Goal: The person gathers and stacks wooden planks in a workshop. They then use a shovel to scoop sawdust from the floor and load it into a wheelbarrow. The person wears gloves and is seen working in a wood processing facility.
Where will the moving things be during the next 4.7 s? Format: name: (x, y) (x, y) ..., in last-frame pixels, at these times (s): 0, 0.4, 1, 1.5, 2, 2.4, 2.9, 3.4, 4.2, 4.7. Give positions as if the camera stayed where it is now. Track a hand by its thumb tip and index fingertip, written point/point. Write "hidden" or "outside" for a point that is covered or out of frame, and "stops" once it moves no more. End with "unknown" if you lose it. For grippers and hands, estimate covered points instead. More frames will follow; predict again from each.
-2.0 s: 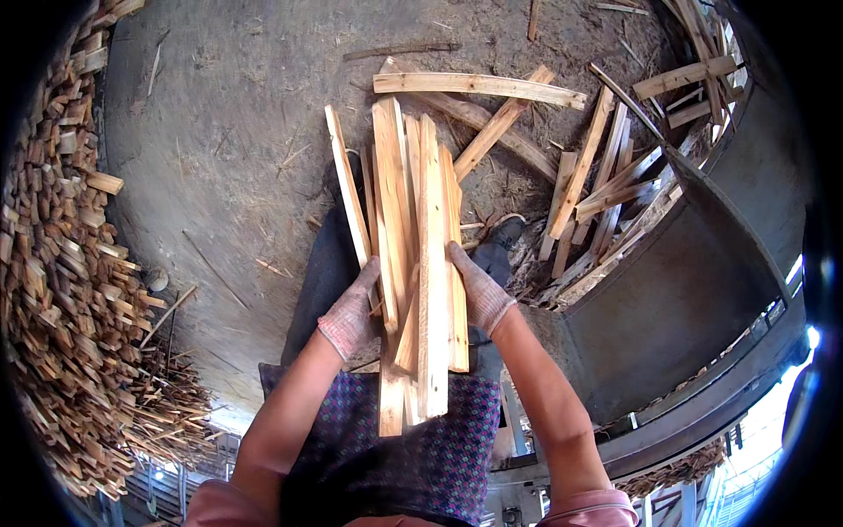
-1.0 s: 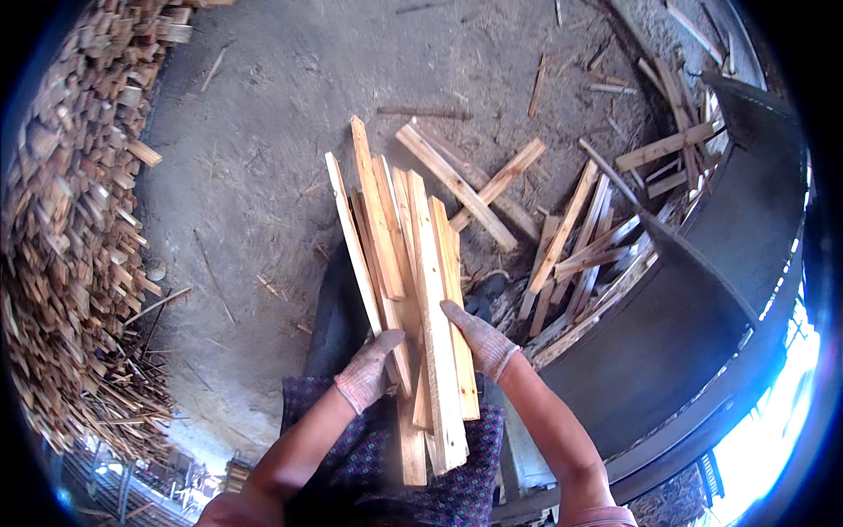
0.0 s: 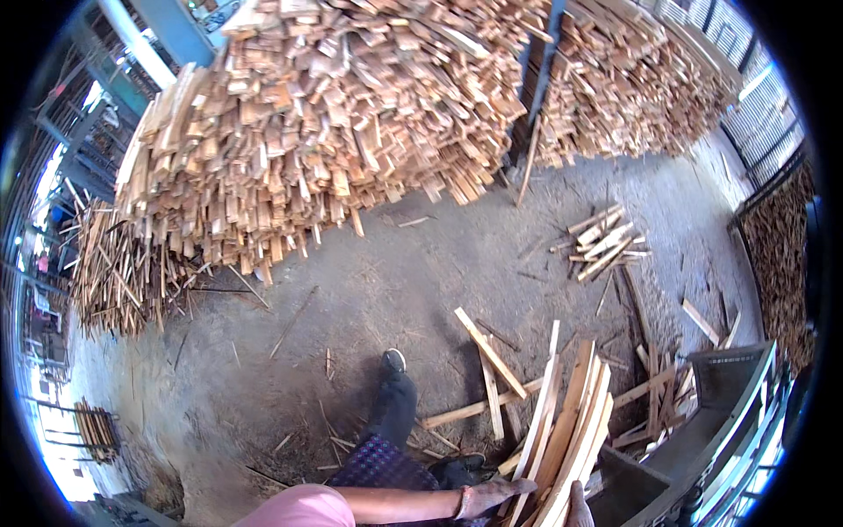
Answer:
bundle of long wooden planks: (564, 428) (542, 254) (144, 53) (189, 79) (171, 74) (187, 69) (195, 77) (195, 77) hidden hidden
left hand: (530, 490)/(534, 492) (489, 390)/(502, 349) (106, 50)/(143, 47) (183, 94)/(168, 104) (158, 105)/(159, 101) (168, 103)/(168, 96) (164, 100)/(167, 95) (145, 109)/(149, 88) (320, 254)/(327, 245) (402, 279)/(407, 266)
right hand: (576, 485)/(546, 491) (595, 372)/(567, 374) (187, 13)/(173, 38) (184, 107)/(199, 83) (187, 70)/(204, 46) (204, 71)/(224, 48) (202, 78)/(222, 62) (196, 83)/(213, 61) (393, 465)/(398, 477) (468, 464)/(466, 470)

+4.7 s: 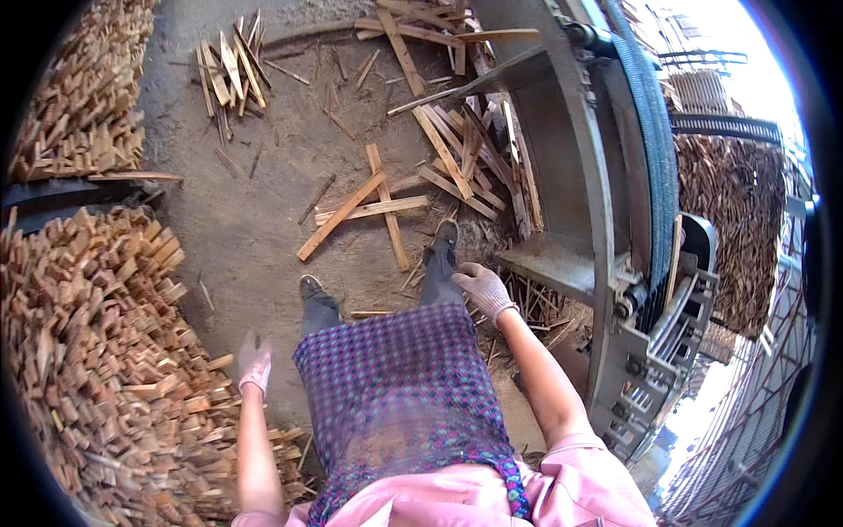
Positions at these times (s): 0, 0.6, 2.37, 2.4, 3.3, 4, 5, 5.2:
bundle of pale wooden planks: hidden hidden hidden hidden (448, 165) (381, 186) stops
narrow orange-brown plank: (341, 216) (347, 206) (371, 193) (359, 197) (295, 209) stops
pale wooden plank: (375, 208) (373, 210) (364, 152) (364, 166) (364, 166) hidden hidden hidden
left hand: (269, 340)/(255, 330) (344, 230)/(333, 206) (391, 195)/(385, 205) (379, 198)/(373, 209) (459, 180)/(459, 188) (399, 220)/(387, 224) (399, 213)/(376, 215) (391, 205)/(368, 204)
right hand: (456, 275)/(462, 270) (392, 212)/(394, 216) (440, 184)/(449, 179) (446, 179)/(456, 174) (458, 187)/(463, 182) (459, 195)/(472, 175) (454, 215)/(463, 197) (448, 214)/(461, 197)

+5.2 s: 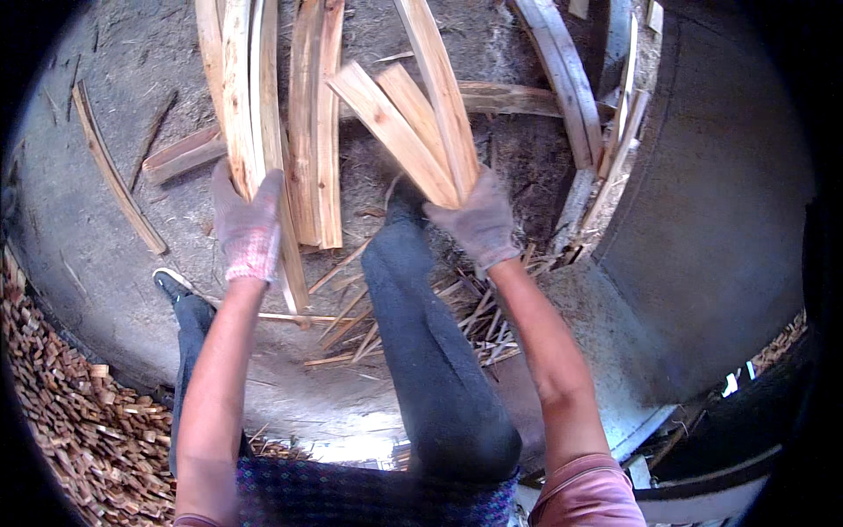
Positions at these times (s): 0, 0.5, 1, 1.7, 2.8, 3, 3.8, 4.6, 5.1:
bundle of pale wooden planks: (257, 112) (270, 88) (263, 85) (285, 87) (318, 90) (274, 82) (256, 92) (279, 103) (255, 126)
left hand: (275, 175)/(229, 162) (277, 143)/(214, 135) (279, 139)/(216, 131) (306, 150)/(242, 107) (385, 202)/(366, 184) (314, 166)/(284, 160) (292, 132)/(213, 117) (218, 80)/(198, 96) (213, 111)/(253, 112)
right hand: (432, 206)/(477, 167) (442, 90)/(505, 68) (543, 137)/(592, 114) (538, 123)/(576, 118) (483, 97)/(518, 69) (444, 102)/(468, 95) (611, 132)/(612, 136) (311, 54)/(350, 55) (262, 110)/(284, 105)

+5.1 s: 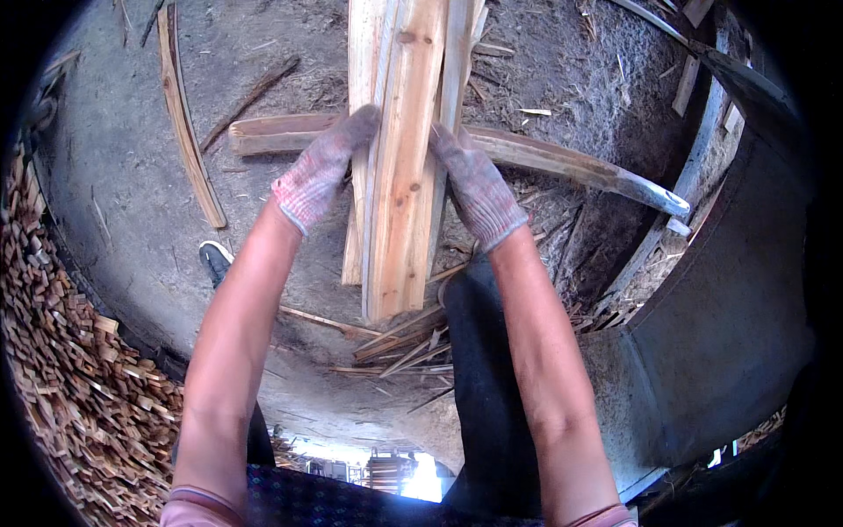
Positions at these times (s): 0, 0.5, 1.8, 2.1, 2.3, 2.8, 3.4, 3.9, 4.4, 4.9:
bundle of pale wooden planks: (406, 138) (367, 219) hidden hidden hidden hidden hidden hidden hidden hidden
left hand: (376, 107)/(392, 118) (343, 252)/(358, 229) unknown
right hand: (429, 129)/(426, 123) (383, 269)/(393, 235) unknown

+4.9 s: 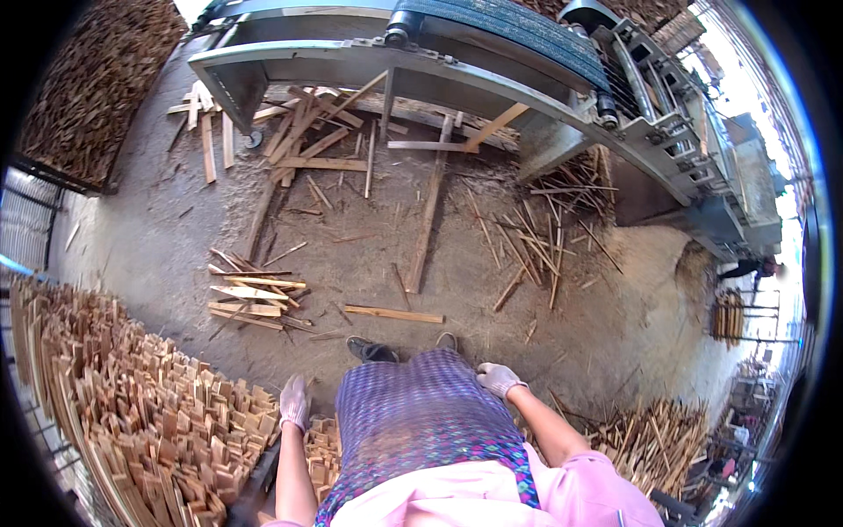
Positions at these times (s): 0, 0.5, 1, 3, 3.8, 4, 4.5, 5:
left hand: (303, 383)/(302, 381) (380, 381)/(374, 383) (489, 284)/(479, 292) (615, 274)/(610, 271) (650, 256)/(645, 257) (668, 249)/(664, 249) (691, 296)/(688, 296) (701, 313)/(699, 311)
right hand: (474, 377)/(478, 371) (547, 359)/(547, 355) (560, 388)/(553, 390) (638, 376)/(633, 377) (690, 337)/(683, 338) (658, 363)/(649, 370) (679, 368)/(672, 371) (681, 370)/(673, 374)

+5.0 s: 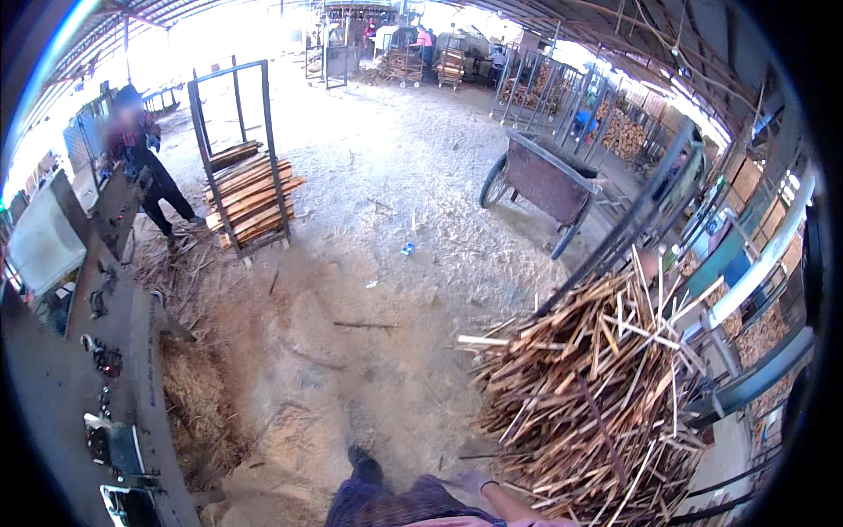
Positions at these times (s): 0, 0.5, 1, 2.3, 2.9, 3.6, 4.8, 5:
dark metal wheelbarrow: (547, 178) (547, 178) (547, 178) (554, 162) (554, 170) (545, 188) (541, 191) (531, 192)
white scoop shovel with wooden handle: hidden (593, 181) (593, 181) (581, 174) (580, 187) (562, 189) (558, 189) (549, 187)
left hand: (318, 505)/(319, 511) (287, 376)/(288, 384) (338, 316)/(335, 325) (504, 135)/(495, 131) (505, 142)/(501, 138) (485, 156)/(485, 151) (478, 158)/(478, 153) (469, 153)/(467, 149)
right hand: (446, 483)/(455, 480) (444, 399)/(443, 399) (486, 275)/(481, 274) (591, 187)/(599, 195) (593, 206)/(600, 213) (552, 213)/(562, 223) (555, 211)/(555, 224) (543, 207)/(543, 218)

